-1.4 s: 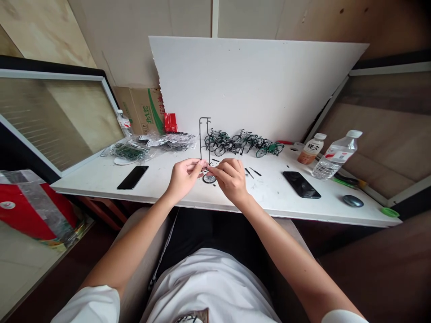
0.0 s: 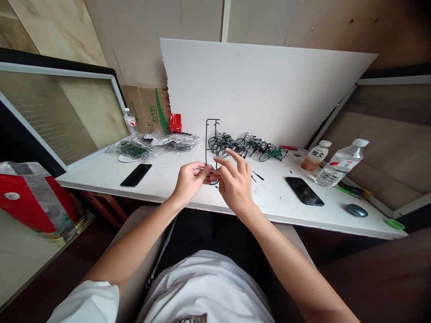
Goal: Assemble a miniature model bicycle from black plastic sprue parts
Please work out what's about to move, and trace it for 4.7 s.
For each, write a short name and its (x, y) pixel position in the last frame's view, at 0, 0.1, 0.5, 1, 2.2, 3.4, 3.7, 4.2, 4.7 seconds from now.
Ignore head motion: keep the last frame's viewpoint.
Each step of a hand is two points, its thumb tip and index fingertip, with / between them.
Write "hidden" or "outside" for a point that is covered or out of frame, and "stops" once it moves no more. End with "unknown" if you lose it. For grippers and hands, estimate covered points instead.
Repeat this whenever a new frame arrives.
black plastic sprue frame: (212, 145) (210, 145) (207, 145) (219, 145) (221, 172) (214, 169) (208, 166) (210, 168) (215, 173)
left hand: (216, 164)/(212, 170) (216, 164)/(211, 170) (216, 167)/(211, 172) (217, 169)/(210, 161) (223, 176)/(214, 175) (214, 170)/(212, 165) (213, 167)/(209, 161) (213, 167)/(209, 162) (214, 167)/(213, 161)
right hand: (221, 170)/(215, 176) (221, 171)/(214, 178) (222, 176)/(215, 183) (218, 167)/(214, 163) (224, 165)/(226, 170) (222, 167)/(220, 165) (219, 169)/(215, 166) (217, 170)/(214, 169) (220, 168)/(219, 162)

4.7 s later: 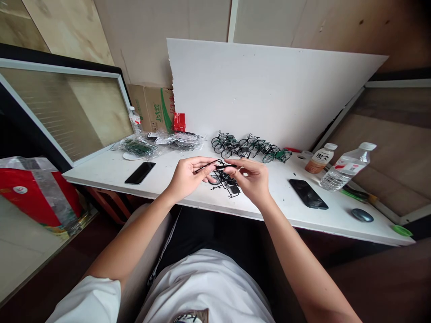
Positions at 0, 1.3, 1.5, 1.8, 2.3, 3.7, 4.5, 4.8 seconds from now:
black plastic sprue frame: (220, 173) (198, 168) (198, 173) (200, 165) (174, 119) hidden hidden hidden
left hand: (219, 166)/(217, 160) (188, 156)/(188, 158) (186, 161)/(186, 161) (187, 161)/(185, 160) (175, 121)/(182, 129) (154, 170)/(154, 165) (143, 164)/(140, 162) (156, 167)/(153, 166)
right hand: (225, 168)/(224, 162) (233, 157)/(233, 171) (233, 158)/(233, 169) (237, 160)/(238, 171) (231, 164)/(232, 174) (236, 166)/(236, 176) (251, 161)/(246, 171) (244, 163)/(242, 173)

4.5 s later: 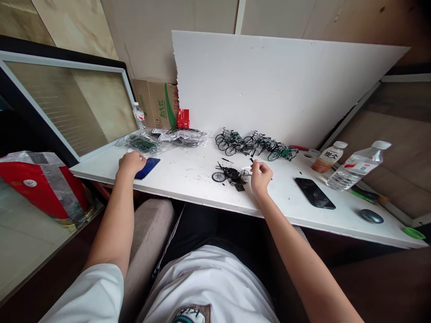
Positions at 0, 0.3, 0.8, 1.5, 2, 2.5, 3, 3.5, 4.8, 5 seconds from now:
small clear plastic parts bag: (246, 172) (246, 172) hidden hidden hidden hidden (243, 173) (247, 172) (223, 171) (221, 173)
left hand: (147, 161)/(144, 159) (160, 164)/(157, 162) (200, 175)/(202, 175) (151, 174)/(137, 167) (162, 171)/(150, 166) (210, 177)/(209, 172) (219, 187)/(221, 175) (218, 191)/(218, 175) (221, 169)/(218, 162) (220, 166)/(219, 166)
right hand: (256, 159)/(251, 169) (249, 161)/(247, 170) (232, 169)/(235, 174) (232, 171)/(235, 175) (231, 170)/(234, 174) (239, 168)/(237, 170) (237, 170)/(234, 172) (243, 174)/(249, 167) (230, 171)/(233, 159) (227, 173)/(231, 163)

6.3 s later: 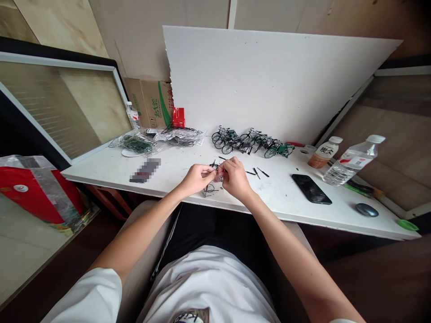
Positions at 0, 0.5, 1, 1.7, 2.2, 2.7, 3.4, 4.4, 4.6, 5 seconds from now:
small clear plastic parts bag: (212, 184) (201, 172) (194, 168) (200, 171) (200, 165) (208, 168) (208, 165) (204, 158) stops
left hand: (220, 173)/(220, 176) (199, 154)/(199, 159) (190, 153)/(189, 156) (201, 171)/(194, 157) (199, 163)/(195, 161) (208, 160)/(202, 155) (211, 161)/(207, 155) (206, 150)/(204, 148) stops
right hand: (227, 176)/(220, 175) (225, 172)/(223, 175) (234, 164)/(235, 167) (234, 163)/(236, 166) (234, 164)/(236, 167) (233, 165)/(234, 169) (232, 165)/(233, 168) stops

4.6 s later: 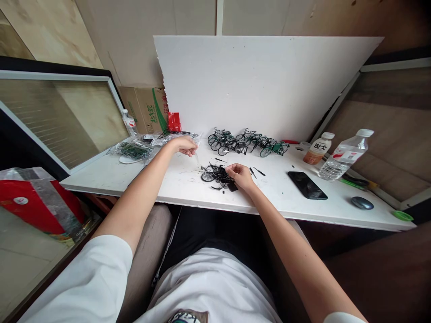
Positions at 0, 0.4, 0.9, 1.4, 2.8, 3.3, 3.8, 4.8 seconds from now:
small clear plastic parts bag: (199, 161) (198, 162) (200, 159) (223, 161) (178, 128) hidden hidden hidden
left hand: (199, 152)/(198, 150) (200, 153)/(199, 150) (202, 154)/(202, 149) (223, 156)/(220, 158) (180, 126)/(178, 120) (188, 141)/(190, 142) (193, 172)/(189, 161) unknown
right hand: (225, 168)/(227, 170) (224, 168)/(227, 171) (224, 168)/(227, 167) (225, 166)/(224, 165) (226, 169)/(224, 167) (227, 167)/(226, 168) (223, 190)/(229, 186) (223, 173)/(227, 176)

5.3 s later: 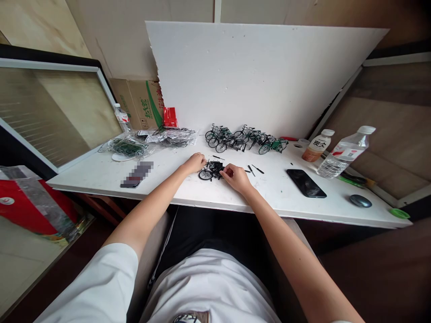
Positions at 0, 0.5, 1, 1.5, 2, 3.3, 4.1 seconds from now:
left hand: (206, 161)/(204, 164) (196, 165)/(197, 167) (201, 172)/(204, 170) (201, 174)/(204, 174) (203, 177)/(204, 178) (200, 175)/(202, 176) (199, 174)/(202, 175)
right hand: (221, 172)/(224, 175) (228, 173)/(224, 164) (220, 175)/(219, 170) (223, 169)/(221, 170) (232, 167)/(231, 169) (218, 172)/(218, 172) (222, 174)/(224, 167)

